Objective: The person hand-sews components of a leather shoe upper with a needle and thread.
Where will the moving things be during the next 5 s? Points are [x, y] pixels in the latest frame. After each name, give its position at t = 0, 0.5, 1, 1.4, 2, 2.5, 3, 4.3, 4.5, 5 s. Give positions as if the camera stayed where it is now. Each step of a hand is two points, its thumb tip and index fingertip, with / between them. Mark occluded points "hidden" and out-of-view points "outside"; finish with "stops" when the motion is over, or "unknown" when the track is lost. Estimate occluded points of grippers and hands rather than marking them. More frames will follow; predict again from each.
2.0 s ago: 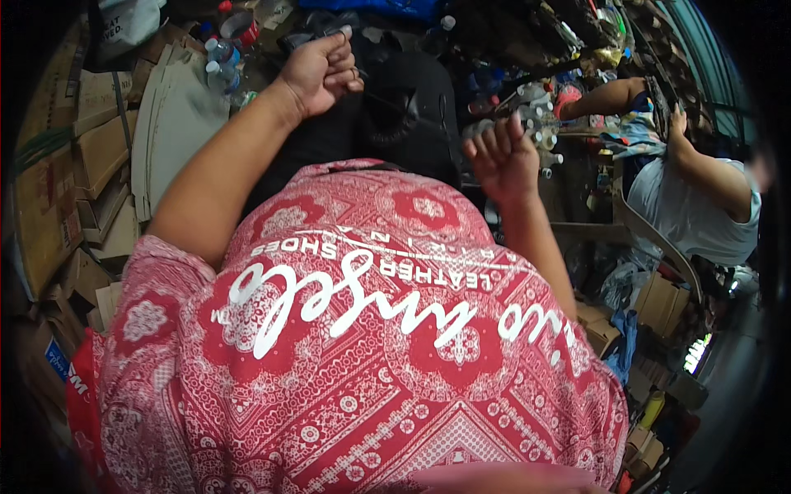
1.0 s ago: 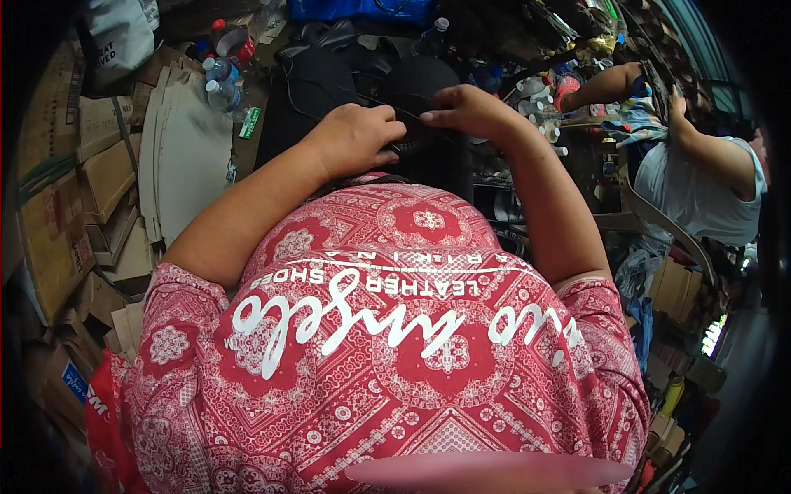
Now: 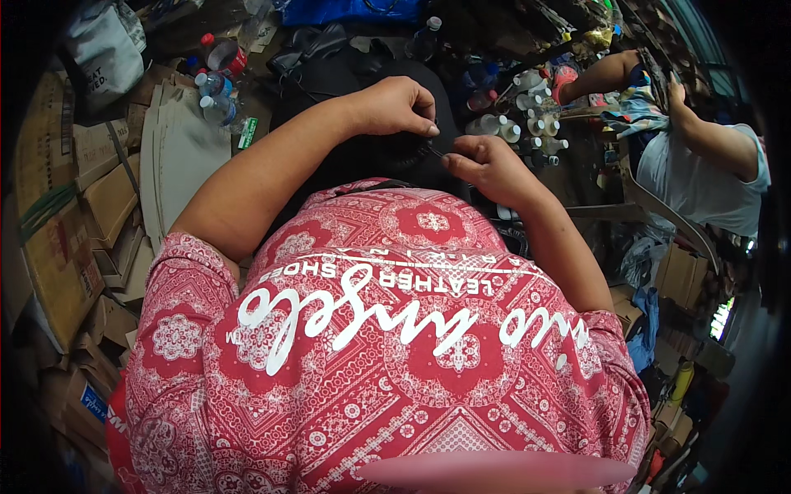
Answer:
metal sewing needle: [436, 152] [427, 127] [433, 135] [442, 140] [439, 136] [435, 133] [431, 132] [429, 133] [426, 133] [422, 128]
black sewing thread: [429, 146] hidden hidden hidden [450, 167] [444, 165] [430, 115] [438, 165] stops
left hand: [431, 135]/[421, 128] [408, 121]/[416, 119] [411, 127]/[426, 125] [424, 131]/[436, 130] [425, 133]/[436, 131] [422, 131]/[434, 127] [381, 121]/[400, 109] [401, 128]/[414, 124] [404, 124]/[416, 122] [400, 131]/[410, 119]
right hand: [446, 165]/[454, 171] [452, 147]/[441, 132] [453, 146]/[444, 137] [455, 157]/[450, 148] [458, 148]/[446, 140] [448, 144]/[440, 137] [445, 151]/[438, 136] [449, 147]/[433, 135] [446, 144]/[430, 133] [438, 144]/[429, 129]

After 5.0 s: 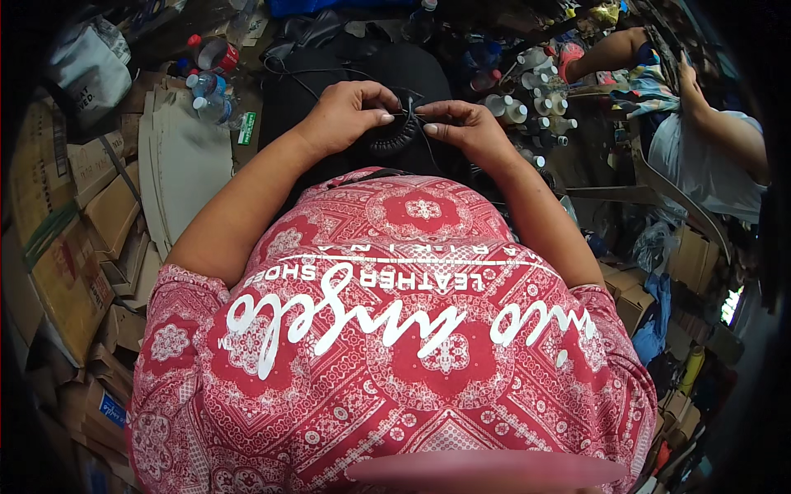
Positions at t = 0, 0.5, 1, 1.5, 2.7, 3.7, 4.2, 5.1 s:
black leather shoe upper: [394, 127] [398, 127] [397, 126] [395, 120] [380, 115] [380, 115] [388, 118] [393, 124]
metal sewing needle: [409, 114] hidden hidden hidden [226, 62] hidden hidden hidden
metal sewing needle: [418, 120] [428, 118] [439, 117] hidden hidden [496, 116] [418, 105] [418, 112]
black sewing thread: [429, 147] [423, 145] [429, 133] [423, 104] [437, 133] [427, 116] hidden hidden
left hand: [386, 118]/[396, 105] [394, 111]/[396, 105] [386, 112]/[392, 105] [388, 112]/[389, 106] [154, 51]/[198, 44] [328, 99]/[344, 74] [399, 102]/[401, 96] [399, 121]/[418, 112]
right hand: [427, 130]/[417, 114] [420, 127]/[423, 121] [448, 153]/[446, 146] [451, 106]/[454, 98] [529, 61]/[503, 75] [507, 135]/[495, 119] [440, 105]/[429, 99] [450, 118]/[426, 112]

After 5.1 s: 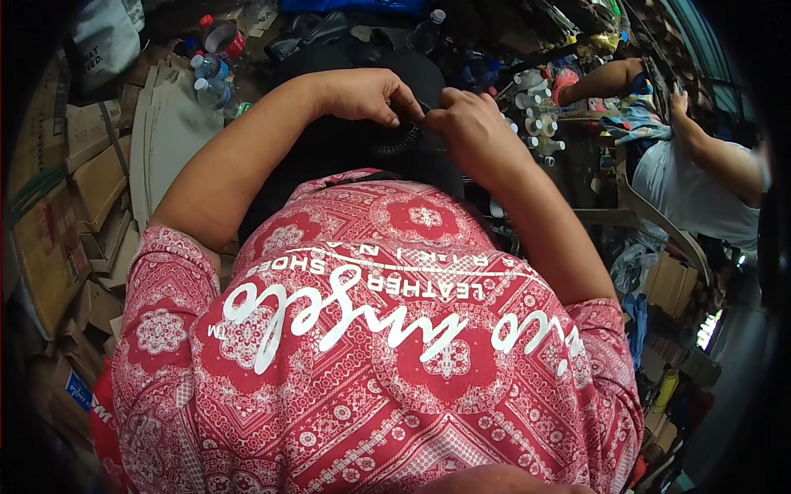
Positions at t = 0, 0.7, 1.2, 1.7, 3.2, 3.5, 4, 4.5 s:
black leather shoe upper: [394, 130] [390, 125] [390, 121] [390, 121] [429, 112] [450, 95] [443, 108] [393, 100]
metal sewing needle: [420, 121] [439, 97] [477, 93] hidden hidden hidden [486, 152] [443, 126]
black sewing thread: hidden [424, 101] [380, 93] [425, 122] [343, 91] [334, 84] [444, 132] [397, 119]
left hand: [400, 127]/[418, 121] [379, 114]/[387, 99] [331, 52]/[338, 54] [345, 30]/[349, 55] [425, 162]/[438, 130] [423, 129]/[434, 109] [399, 118]/[409, 93] [318, 169]/[317, 175]
right hand: [450, 129]/[427, 121] [450, 101]/[437, 104] [480, 78]/[461, 90] [503, 103]/[494, 132] [470, 138]/[489, 139] [497, 130]/[503, 139] [475, 125]/[484, 138] [422, 106]/[435, 112]

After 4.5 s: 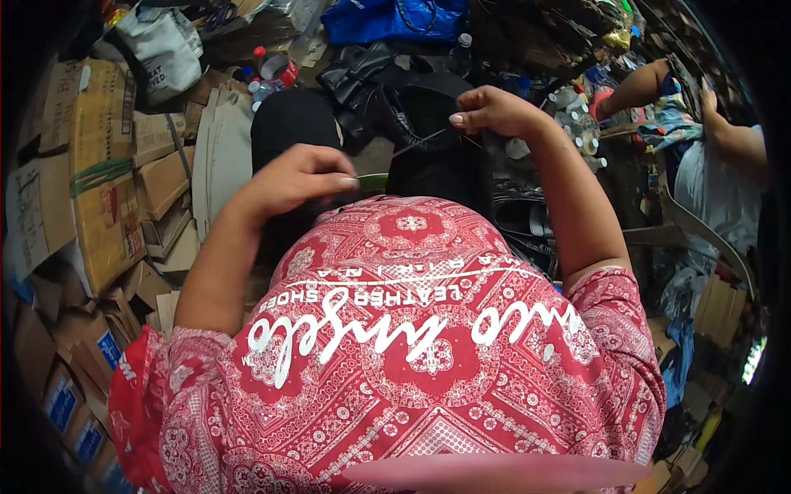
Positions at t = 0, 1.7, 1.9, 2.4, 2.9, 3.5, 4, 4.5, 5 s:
black leather shoe upper: [420, 119] [421, 138] [418, 140] [422, 137] [422, 139] [424, 140] [426, 144] [429, 145] [424, 154]
metal sewing needle: [472, 141] [460, 148] [457, 142] [449, 126] [454, 134] [448, 133] [451, 140] [451, 138] [455, 150]
black sewing thread: [429, 136] [452, 143] [458, 134] [459, 139] [459, 143] [458, 146] [458, 153] [459, 159] [459, 165]
left hand: [351, 182]/[352, 188] [423, 120]/[426, 108] [436, 121]/[439, 108] [435, 120]/[443, 119] [429, 125]/[447, 122] [436, 123]/[450, 123] [440, 128]/[452, 128] [449, 132]/[455, 130] [437, 144]/[453, 139]
right hand: [449, 122]/[465, 128] [475, 151]/[479, 159] [530, 128]/[519, 133] [478, 143]/[461, 127] [480, 145]/[464, 132] [470, 151]/[456, 134] [471, 163]/[461, 145] [473, 154]/[460, 141] [476, 163]/[460, 152]

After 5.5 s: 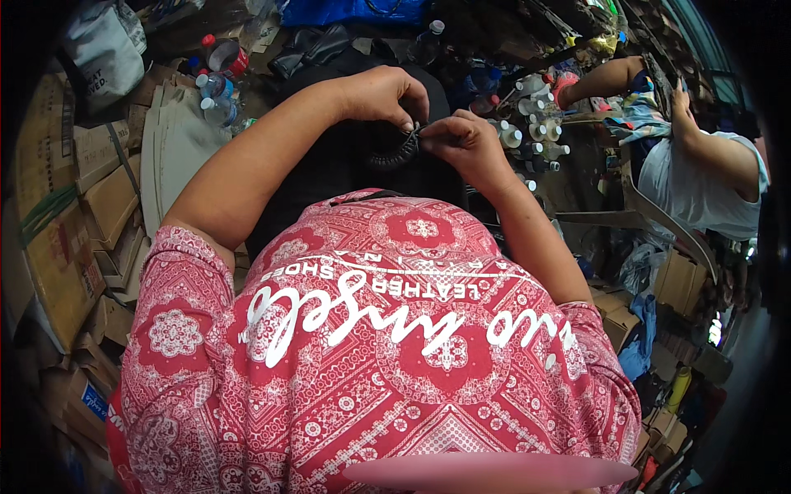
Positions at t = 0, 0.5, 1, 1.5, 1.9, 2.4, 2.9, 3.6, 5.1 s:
metal sewing needle: hidden [387, 142] [409, 133] [410, 135] [412, 134] [413, 134] [424, 135] [440, 137] hidden
metal sewing needle: [419, 133] [416, 135] [421, 136] [420, 138] [416, 135] [401, 130] hidden hidden hidden
black sewing thread: [422, 143] [411, 136] [423, 152] [422, 153] [423, 154] [412, 125] [411, 126] [431, 132] [440, 152]
left hand: [403, 125]/[421, 119] [362, 141]/[377, 131] [382, 130]/[398, 125] [384, 133]/[400, 129] [394, 128]/[406, 127] [386, 136]/[397, 124] [396, 132]/[399, 122] [392, 132]/[395, 126] [155, 17]/[173, 23]
right hand: [431, 145]/[424, 132] [439, 158]/[427, 142] [442, 145]/[427, 137] [443, 150]/[427, 139] [437, 146]/[419, 134] [426, 147]/[418, 131] [415, 142]/[418, 138] [473, 141]/[472, 140] [584, 82]/[562, 76]

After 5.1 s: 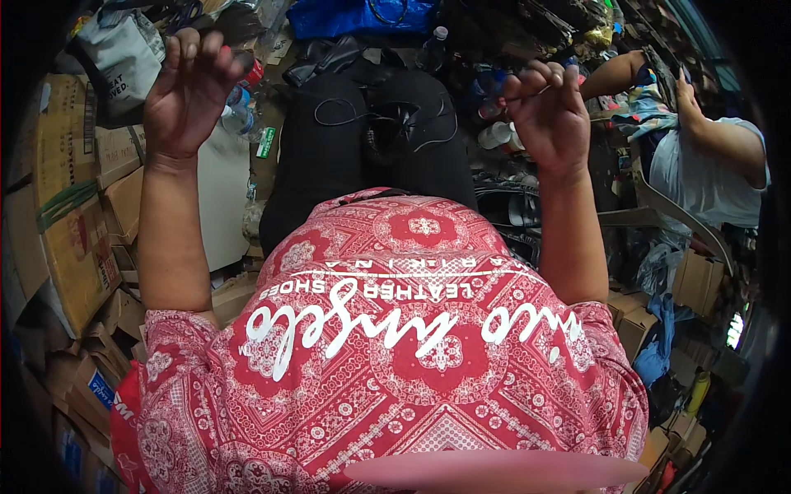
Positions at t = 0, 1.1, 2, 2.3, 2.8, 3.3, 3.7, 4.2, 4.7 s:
black leather shoe upper: [391, 133] [390, 138] [398, 144] [403, 149] [399, 147] [397, 135] stops
metal sewing needle: hidden [444, 120] [421, 135] [430, 141] [424, 146] hidden hidden hidden hidden
black sewing thread: [438, 140] [430, 130] hidden hidden hidden [429, 138] [455, 111] [433, 134] [401, 127]
left hand: [177, 28]/[194, 33] [399, 120]/[413, 106] [409, 136]/[423, 131] [404, 145]/[424, 140] [411, 139]/[424, 131] [349, 156]/[368, 121] [336, 47]/[368, 57] [333, 54]/[325, 83] [279, 92]/[283, 94]
right hand: [578, 68]/[555, 64] [460, 132]/[451, 117] [443, 150]/[433, 140] [452, 149]/[437, 144] [436, 153]/[431, 144] [453, 156]/[456, 162] [508, 85]/[499, 99] [521, 112]/[520, 144] [524, 135]/[507, 134]

